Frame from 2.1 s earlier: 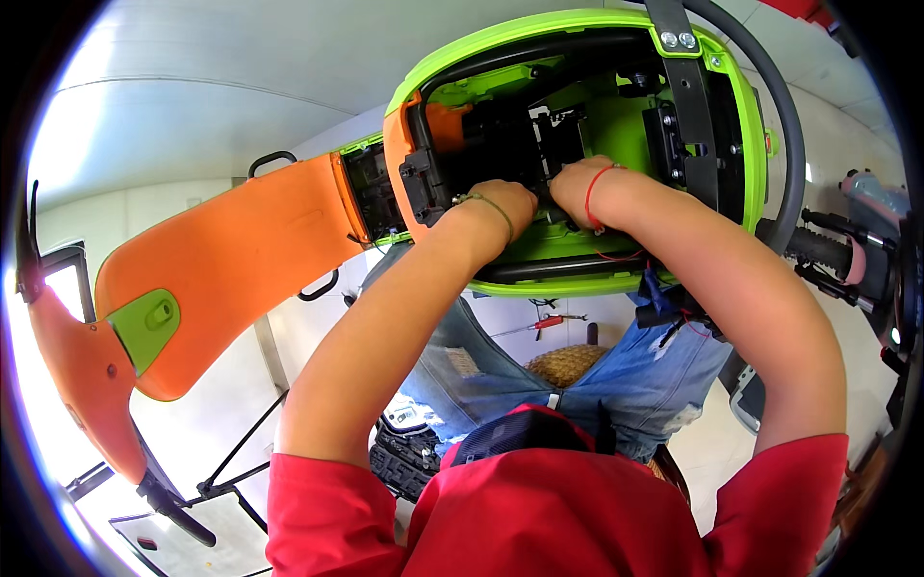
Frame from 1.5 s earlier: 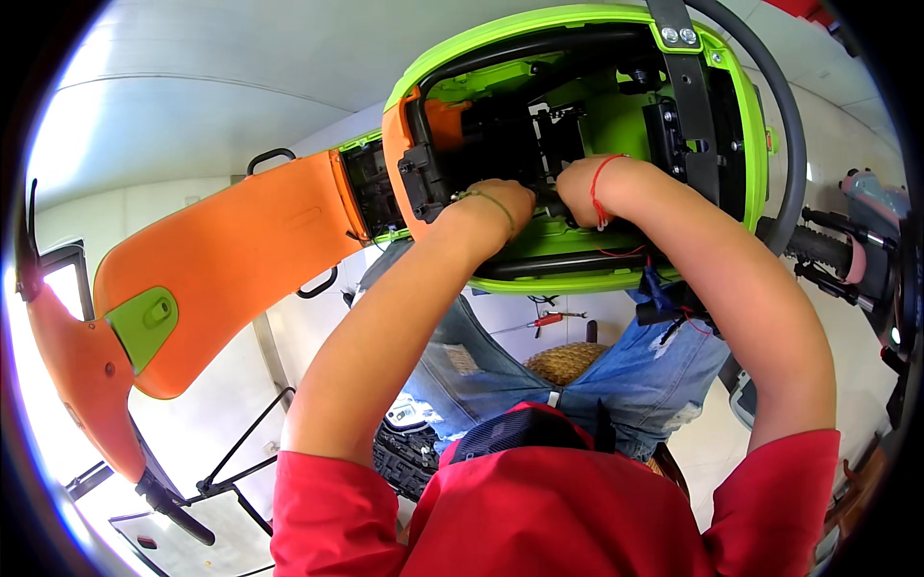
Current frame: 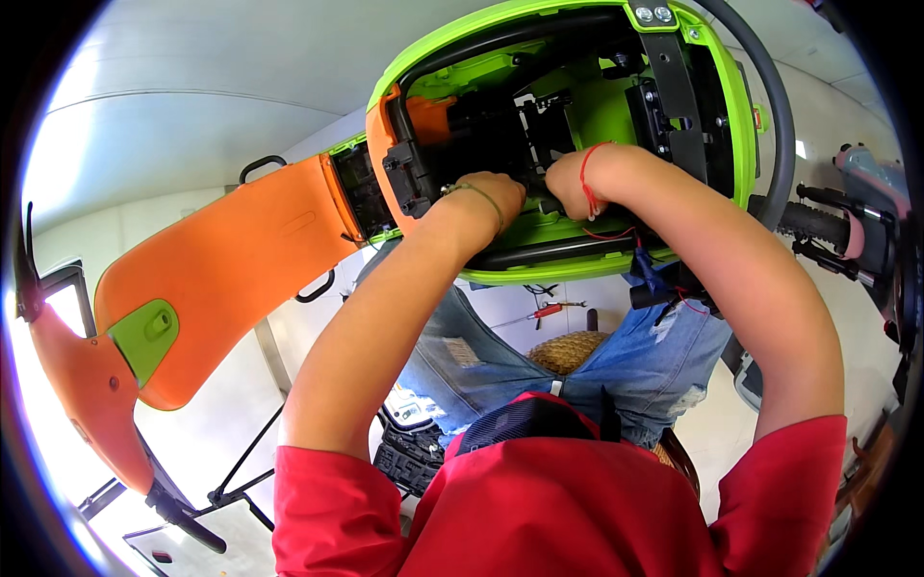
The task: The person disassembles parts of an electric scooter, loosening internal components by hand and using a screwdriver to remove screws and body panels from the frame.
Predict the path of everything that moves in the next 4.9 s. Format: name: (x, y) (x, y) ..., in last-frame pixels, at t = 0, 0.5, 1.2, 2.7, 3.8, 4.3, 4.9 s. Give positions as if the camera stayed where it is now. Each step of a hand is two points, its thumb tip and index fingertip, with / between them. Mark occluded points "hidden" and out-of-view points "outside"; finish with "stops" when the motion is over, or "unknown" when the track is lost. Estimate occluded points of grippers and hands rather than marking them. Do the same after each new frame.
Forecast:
left hand: (492, 215)/(499, 212) (497, 211)/(504, 210) (486, 218)/(493, 215) (492, 219)/(497, 214) (477, 226)/(479, 220) (491, 226)/(495, 220) (492, 221)/(493, 217)
right hand: (585, 214)/(583, 204) (589, 210)/(586, 202) (597, 218)/(587, 206) (580, 198)/(576, 183) (582, 195)/(578, 186) (589, 191)/(581, 188) (574, 186)/(570, 186)

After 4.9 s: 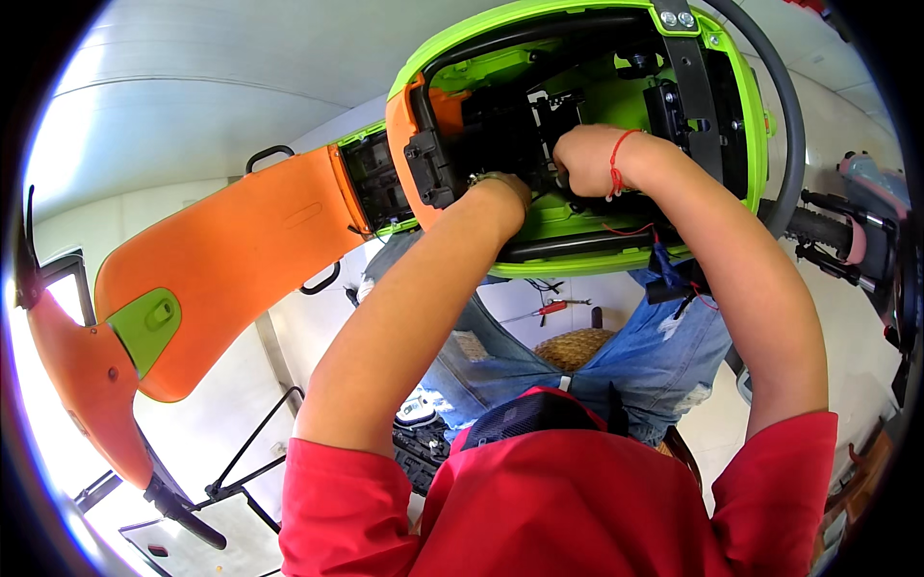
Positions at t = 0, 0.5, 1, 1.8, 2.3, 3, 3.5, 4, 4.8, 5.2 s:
left hand: (502, 216)/(503, 213) (540, 186)/(543, 176) (504, 308)/(506, 300) (557, 289)/(558, 279) (437, 259)/(442, 248) (414, 272)/(415, 259) stops
right hand: (586, 182)/(581, 183) (579, 160)/(572, 146) (577, 162)/(585, 152) (591, 145)/(600, 130) (580, 184)/(574, 171) (589, 196)/(579, 188) (594, 190)/(582, 183) (594, 194)/(580, 185) (589, 183)/(571, 173) (605, 198)/(589, 187)

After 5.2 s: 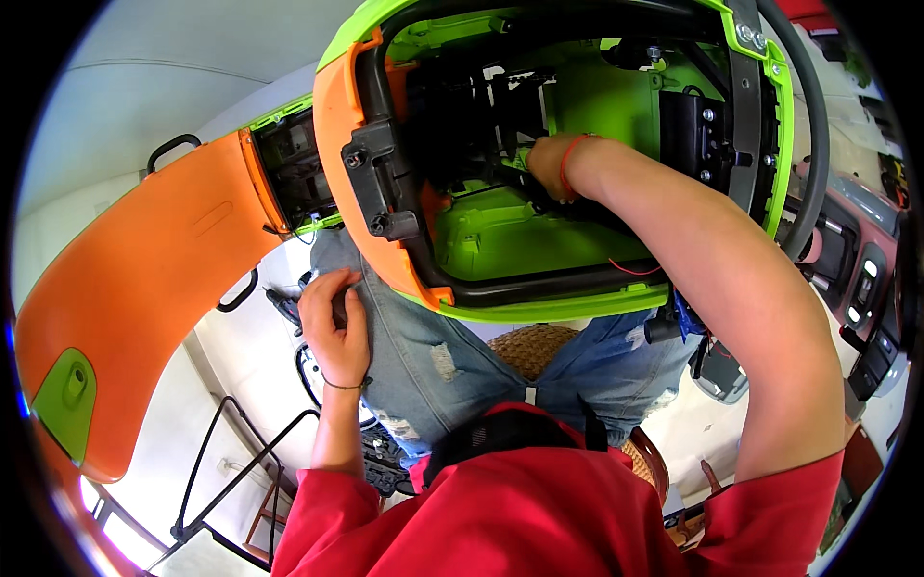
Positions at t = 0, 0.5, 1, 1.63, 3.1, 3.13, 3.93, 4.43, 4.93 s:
left hand: (351, 294)/(345, 274) (352, 290)/(346, 269) (353, 290)/(346, 268) (341, 297)/(336, 273) (503, 188)/(501, 173) (499, 189)/(498, 173) (487, 191)/(485, 177) stops
right hand: (575, 197)/(554, 182) (567, 199)/(555, 187) (565, 194)/(548, 173) (552, 172)/(532, 160) (526, 176)/(517, 156) (526, 177)/(518, 157) (540, 180)/(530, 169) (525, 171)/(514, 153) (533, 167)/(519, 151)

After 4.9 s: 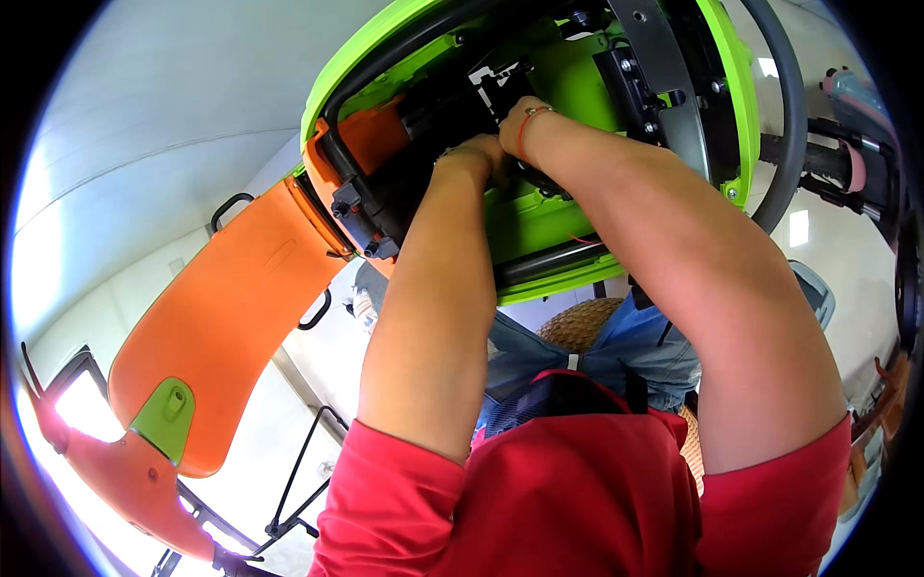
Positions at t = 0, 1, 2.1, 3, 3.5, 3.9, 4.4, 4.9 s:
left hand: (501, 187)/(503, 167) (508, 188)/(508, 171) (500, 188)/(495, 179) (485, 190)/(482, 190) (485, 190)/(485, 189) (479, 202)/(481, 194) (479, 199)/(478, 192) (477, 198)/(472, 192)
right hand: (539, 152)/(526, 140) (532, 147)/(526, 136) (542, 160)/(532, 150) (536, 166)/(526, 151) (525, 165)/(518, 154) (521, 173)/(519, 168) (512, 150)/(513, 140) (488, 135)/(495, 129)

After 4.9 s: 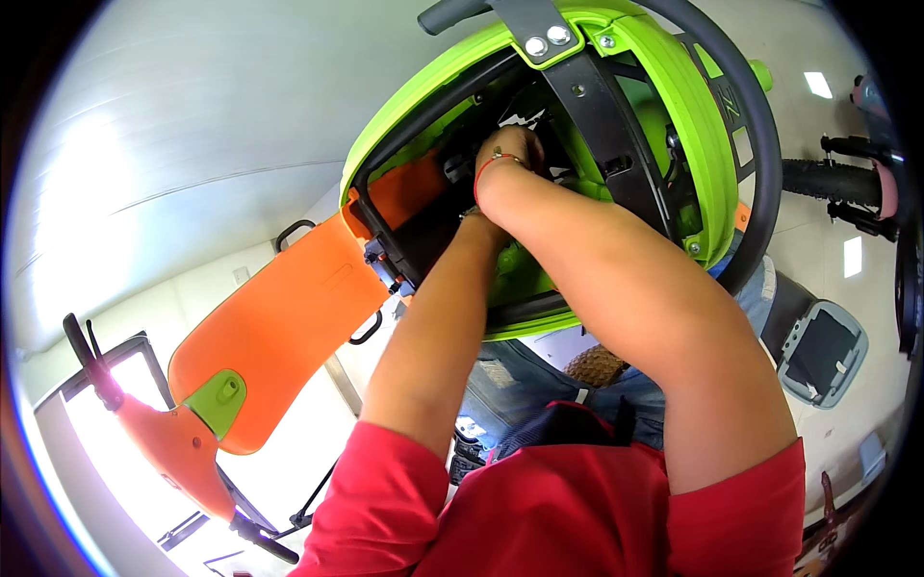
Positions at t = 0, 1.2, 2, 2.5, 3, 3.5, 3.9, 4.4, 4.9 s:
long red-handled screwdriver: hidden (532, 333) (532, 333) (532, 333) hidden hidden hidden hidden (664, 460)
left hand: (510, 239)/(507, 233) (587, 298)/(587, 297) (555, 305)/(557, 306) (544, 320)/(546, 319) (438, 389)/(424, 373) (458, 395)/(442, 377) (458, 395)/(444, 379) (453, 376)/(435, 359) (443, 344)/(426, 334)
right hand: (513, 184)/(520, 178) (507, 185)/(527, 169) (525, 233)/(548, 181) (735, 319)/(731, 327) (701, 359)/(704, 359) (691, 356)/(694, 354) (680, 344)/(683, 340) (678, 316)/(672, 303) (824, 408)/(812, 399)

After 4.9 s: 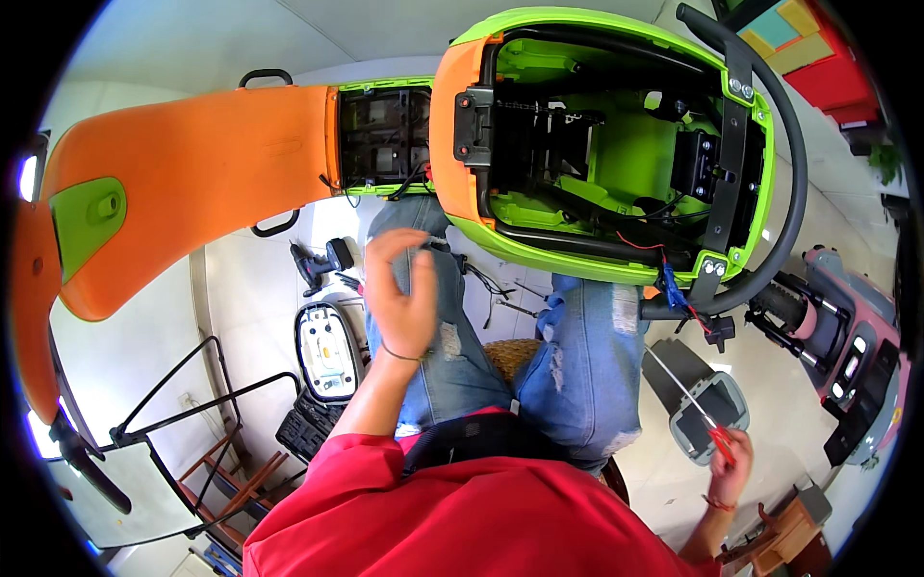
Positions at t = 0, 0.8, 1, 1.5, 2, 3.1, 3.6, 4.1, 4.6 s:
long red-handled screwdriver: (705, 414) (671, 246) (663, 242) (616, 296) (608, 240) (544, 256) (443, 412) (513, 453) (643, 279)
green scooter side panel: (563, 261) (599, 274) (587, 273) (597, 271) (613, 270) (545, 230) (532, 235) (532, 225) (593, 275)
left hand: (426, 258)/(417, 236) (560, 288)/(581, 265) (562, 291)/(585, 265) (583, 288)/(584, 265) (606, 294)/(601, 263) (609, 282)/(605, 255) (597, 290)/(590, 265) (588, 282)/(591, 252) (579, 307)/(589, 267)
right hand: (739, 441)/(725, 434) (781, 336)/(763, 306) (795, 330)/(772, 291) (742, 330)/(717, 291) (646, 292)/(653, 248) (536, 313)/(581, 275) (513, 432)/(516, 404) (773, 406)/(764, 342) (722, 332)/(706, 290)

